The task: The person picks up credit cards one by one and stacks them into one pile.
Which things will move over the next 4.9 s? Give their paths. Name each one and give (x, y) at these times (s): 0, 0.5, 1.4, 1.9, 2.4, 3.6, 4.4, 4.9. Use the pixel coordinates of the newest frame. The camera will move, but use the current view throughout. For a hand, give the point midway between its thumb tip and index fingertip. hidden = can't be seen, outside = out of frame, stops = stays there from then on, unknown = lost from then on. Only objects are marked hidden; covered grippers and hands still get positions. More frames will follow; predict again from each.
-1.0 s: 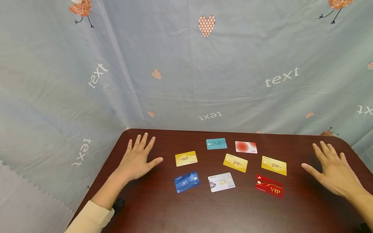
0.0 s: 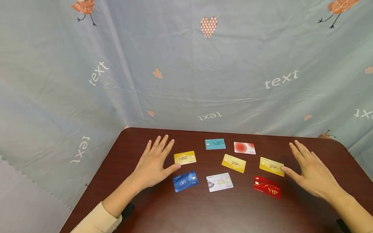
right hand: (277, 155) (264, 157) (242, 165) (232, 171) (224, 178) (218, 181) (218, 179) (219, 178)

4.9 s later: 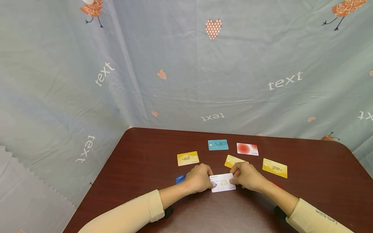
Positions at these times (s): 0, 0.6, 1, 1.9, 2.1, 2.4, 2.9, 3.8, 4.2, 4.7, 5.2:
white VIP card: (223, 183) (223, 181) (224, 186) (224, 201) (225, 204) (225, 208) stops
left hand: (205, 183) (205, 178) (206, 182) (206, 195) (206, 198) (206, 202) (206, 203) (205, 202) (207, 202) (199, 185) (185, 171)
right hand: (222, 178) (222, 177) (224, 181) (224, 197) (225, 200) (226, 204) (227, 206) (227, 206) (226, 206) (225, 192) (222, 178)

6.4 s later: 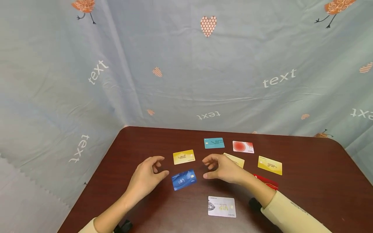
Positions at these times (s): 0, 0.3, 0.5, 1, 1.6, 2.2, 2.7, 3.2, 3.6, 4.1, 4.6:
left hand: (159, 165) (160, 169) (162, 172) (165, 176) (168, 181) (168, 182) (166, 183) (164, 181) (164, 179) (166, 177) (171, 177)
right hand: (195, 168) (194, 168) (192, 167) (187, 171) (185, 175) (185, 176) (185, 177) (183, 174) (182, 172) (184, 173) (189, 174)

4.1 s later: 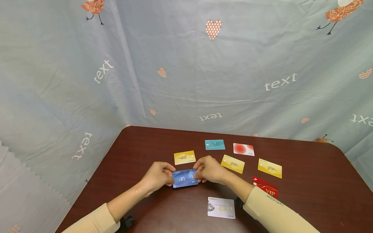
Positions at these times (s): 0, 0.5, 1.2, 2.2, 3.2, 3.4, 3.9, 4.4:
dark blue VIP card: (185, 178) (190, 179) (199, 184) (211, 191) (220, 201) (221, 203) (222, 205) (221, 206)
left hand: (167, 177) (173, 177) (181, 180) (195, 187) (202, 196) (203, 197) stops
right hand: (185, 173) (190, 174) (199, 179) (212, 186) (220, 197) (220, 198) (221, 200) (220, 202)

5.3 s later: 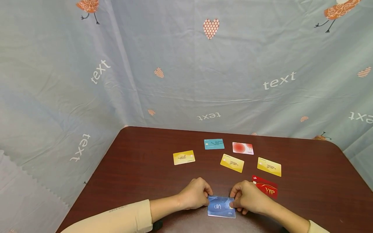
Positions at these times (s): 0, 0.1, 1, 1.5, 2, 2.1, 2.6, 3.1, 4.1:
left hand: (202, 200) (201, 200) (201, 199) (201, 199) (204, 195) (205, 192) (217, 177) (226, 169) (241, 166)
right hand: (221, 203) (221, 203) (222, 202) (222, 202) (224, 197) (226, 194) (240, 187) (254, 183) (268, 182)

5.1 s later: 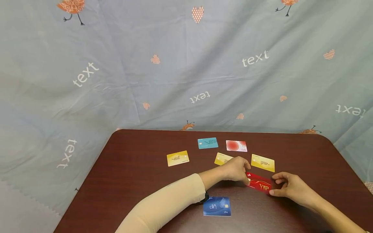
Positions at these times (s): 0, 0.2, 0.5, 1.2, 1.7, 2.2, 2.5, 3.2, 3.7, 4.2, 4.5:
dark red VIP card: (259, 183) (259, 183) (259, 183) (259, 182) (261, 182) (261, 182) (260, 183) (260, 184) (259, 182) (254, 180) (250, 180)
left hand: (241, 177) (240, 178) (240, 179) (241, 179) (241, 180) (241, 179) (241, 178) (242, 177) (240, 175) (236, 173) (232, 173)
right hand: (261, 183) (261, 183) (260, 184) (260, 184) (261, 186) (261, 182) (261, 182) (260, 182) (259, 181) (254, 179) (251, 178)

